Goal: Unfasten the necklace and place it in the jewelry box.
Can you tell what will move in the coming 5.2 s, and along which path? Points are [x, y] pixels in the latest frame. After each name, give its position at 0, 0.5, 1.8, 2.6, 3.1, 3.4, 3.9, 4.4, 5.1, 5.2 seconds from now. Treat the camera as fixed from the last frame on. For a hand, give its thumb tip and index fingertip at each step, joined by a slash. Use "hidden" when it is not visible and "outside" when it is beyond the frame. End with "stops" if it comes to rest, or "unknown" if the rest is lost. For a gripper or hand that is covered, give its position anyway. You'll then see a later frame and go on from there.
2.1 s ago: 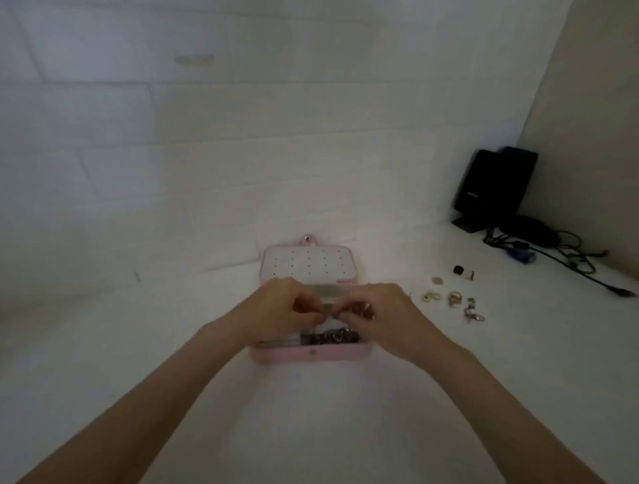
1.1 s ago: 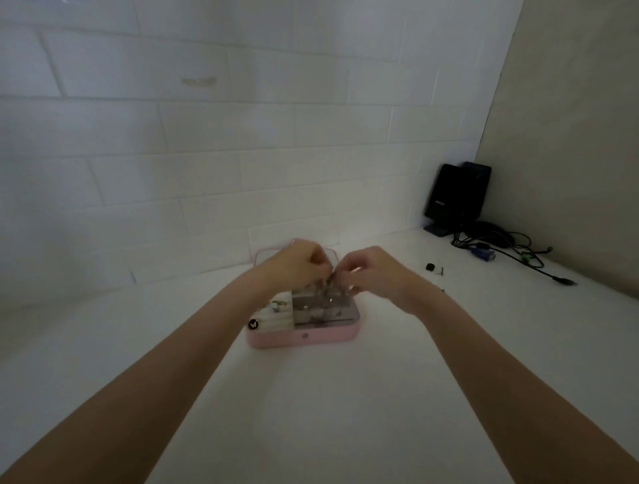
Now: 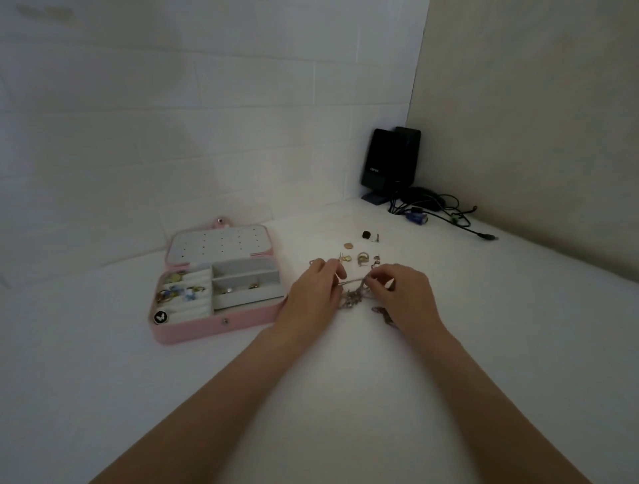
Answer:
tangled bunch of chain necklaces: [359, 297] [359, 293] [366, 300] [370, 305] [369, 301] [361, 301] [359, 301] [355, 302] stops
left hand: [337, 277]/[343, 270] [332, 274]/[341, 272] [326, 251]/[337, 258] [361, 283]/[369, 282] [339, 253]/[341, 260] [327, 222]/[330, 233] [341, 235]/[348, 244] [346, 251]/[334, 263] [332, 233]/[338, 243] [331, 232]/[342, 242]
right hand: [367, 275]/[365, 276] [345, 297]/[347, 291] [374, 257]/[372, 253] [387, 229]/[382, 220] [404, 241]/[398, 231] [384, 257]/[373, 249] [378, 235]/[363, 240] [355, 190]/[337, 192] [335, 192]/[319, 190] [336, 191]/[321, 188]

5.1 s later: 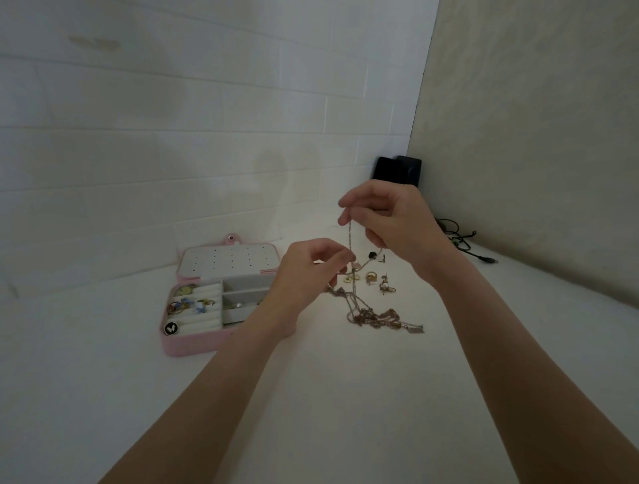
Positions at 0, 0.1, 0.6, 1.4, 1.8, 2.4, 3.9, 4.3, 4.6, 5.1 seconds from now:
left hand: [350, 249]/[356, 258] [349, 248]/[359, 258] [348, 262]/[356, 264] [327, 256]/[344, 245] [339, 268]/[343, 236] [322, 287]/[337, 259] [324, 242]/[332, 231] [331, 260]/[337, 249] [331, 278]/[341, 268] [334, 275]/[339, 271]
right hand: [354, 211]/[341, 208] [356, 209]/[343, 206] [373, 204]/[362, 202] [340, 231]/[332, 226] [354, 250]/[344, 257] [339, 283]/[336, 282] [357, 306]/[356, 311] [338, 268]/[340, 264] [332, 282]/[338, 281] [348, 269]/[348, 269]

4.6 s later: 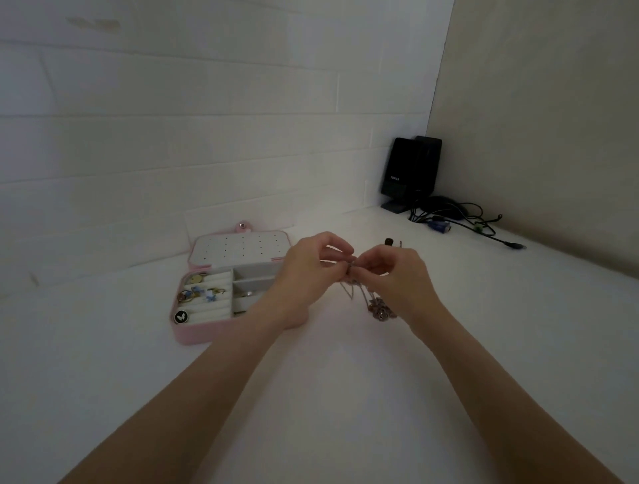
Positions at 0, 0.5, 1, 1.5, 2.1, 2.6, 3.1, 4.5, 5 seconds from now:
left hand: [344, 266]/[354, 254] [346, 262]/[352, 257] [353, 259]/[352, 262] [345, 269]/[344, 270] [324, 238]/[322, 235] [341, 248]/[354, 261] [360, 259]/[357, 268] [346, 264]/[343, 265] [351, 264]/[345, 263]
right hand: [344, 269]/[351, 269] [361, 256]/[361, 255] [358, 260]/[357, 259] [352, 285]/[352, 283] [353, 268]/[350, 268] [361, 251]/[361, 250] [357, 252]/[355, 245] [363, 256]/[357, 264] [356, 265]/[351, 268]

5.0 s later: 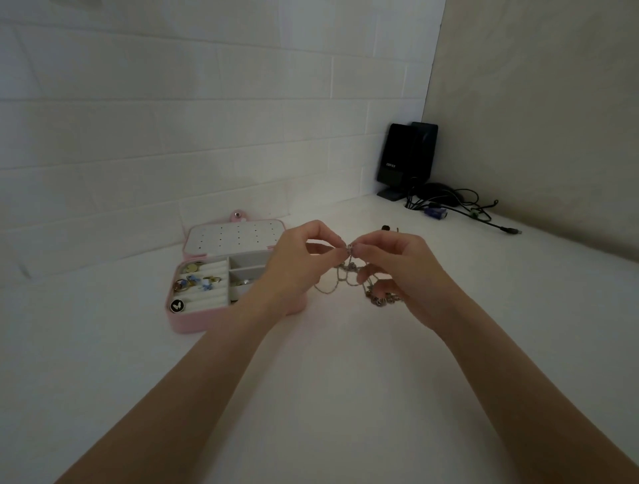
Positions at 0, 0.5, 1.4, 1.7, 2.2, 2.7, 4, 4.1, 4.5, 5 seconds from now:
left hand: [348, 250]/[342, 249] [337, 240]/[336, 240] [335, 255]/[333, 254] [334, 229]/[327, 231] [353, 243]/[355, 255] [354, 247]/[357, 253] [340, 238]/[340, 241] [345, 245]/[345, 248] [349, 257]/[345, 263] [338, 230]/[330, 231]
right hand: [353, 250]/[348, 253] [347, 272]/[337, 267] [372, 238]/[362, 245] [368, 235]/[363, 244] [379, 236]/[375, 241] [374, 243]/[372, 236] [358, 239]/[358, 251] [353, 242]/[347, 249] [354, 252]/[350, 256] [363, 245]/[364, 254]

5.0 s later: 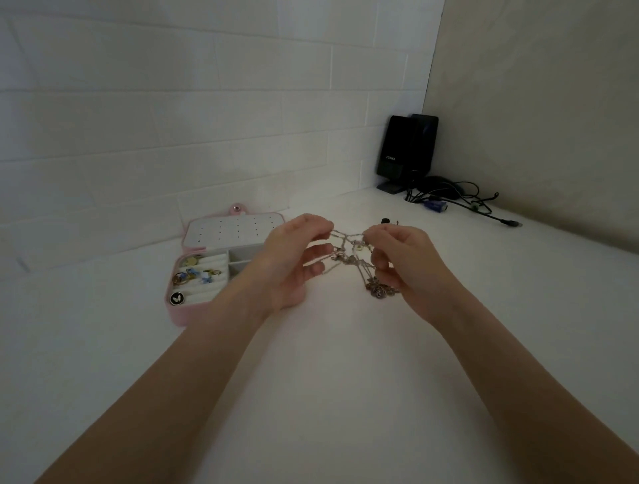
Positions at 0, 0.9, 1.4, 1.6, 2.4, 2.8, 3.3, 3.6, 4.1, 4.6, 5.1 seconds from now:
pink jewelry box: [234, 267] [234, 267] [234, 267] [234, 267] [234, 267] [234, 267] [234, 267] [249, 269] [249, 270] [240, 254] [231, 252]
tangled bunch of chain necklaces: [374, 283] [375, 284] [375, 284] [376, 285] [362, 274] stops
thin silver chain necklace: [344, 237] [345, 233] [344, 229] [338, 226] [323, 284] [312, 276] [254, 180] [300, 219] [292, 218] [284, 206] [302, 188]
left hand: [338, 222]/[329, 223] [328, 213]/[318, 218] [318, 202]/[329, 233] [293, 188]/[341, 236] [304, 208]/[322, 205] [296, 178]/[314, 179] [211, 172]/[225, 171] [227, 209]/[234, 211] [233, 183]/[234, 189] [210, 181]/[212, 171] [248, 219]/[239, 226]
right hand: [363, 237]/[364, 246] [372, 226]/[368, 233] [370, 224]/[365, 230] [377, 221]/[375, 225] [319, 282]/[324, 264] [290, 211]/[280, 221] [263, 164]/[266, 172] [273, 172]/[265, 179] [281, 176]/[272, 183] [259, 144]/[256, 165] [255, 148]/[254, 163]

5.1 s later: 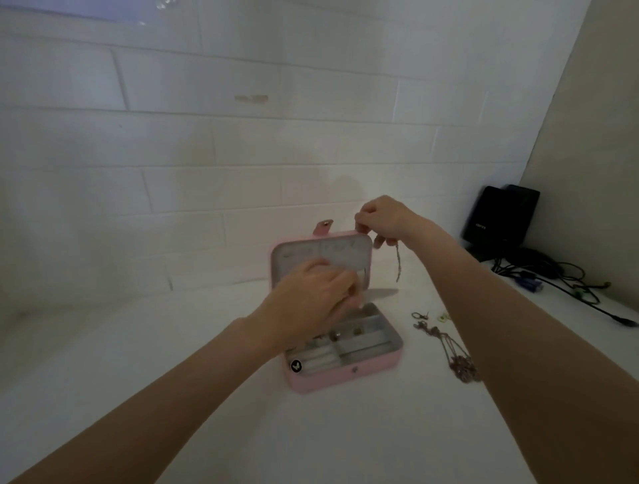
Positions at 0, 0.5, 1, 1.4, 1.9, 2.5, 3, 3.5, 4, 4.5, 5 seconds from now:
pink jewelry box: [334, 312] [332, 312] [335, 325] [336, 324] [334, 322] [331, 321] [334, 324] stops
thin silver chain necklace: [398, 259] [407, 265] [341, 261] [291, 258] [304, 277] [300, 273] [292, 277] [290, 278] [290, 284] [290, 293] [289, 285]
left hand: [355, 290]/[344, 291] [280, 252]/[286, 235] [295, 266]/[297, 233] [289, 254]/[297, 239] [296, 251]/[297, 258] [285, 237]/[296, 221] [294, 252]/[300, 237] [293, 251]/[296, 240] [293, 257]/[296, 242] [285, 253]/[298, 242] [292, 258]/[298, 242]
right hand: [361, 220]/[359, 233] [366, 202]/[359, 218] [300, 251]/[294, 248] [297, 233]/[296, 230] [311, 249]/[308, 245] [294, 234]/[298, 236] [292, 234]/[304, 235] [303, 246]/[313, 252] [314, 309]/[310, 290] [292, 255]/[284, 251] [287, 244]/[288, 250]

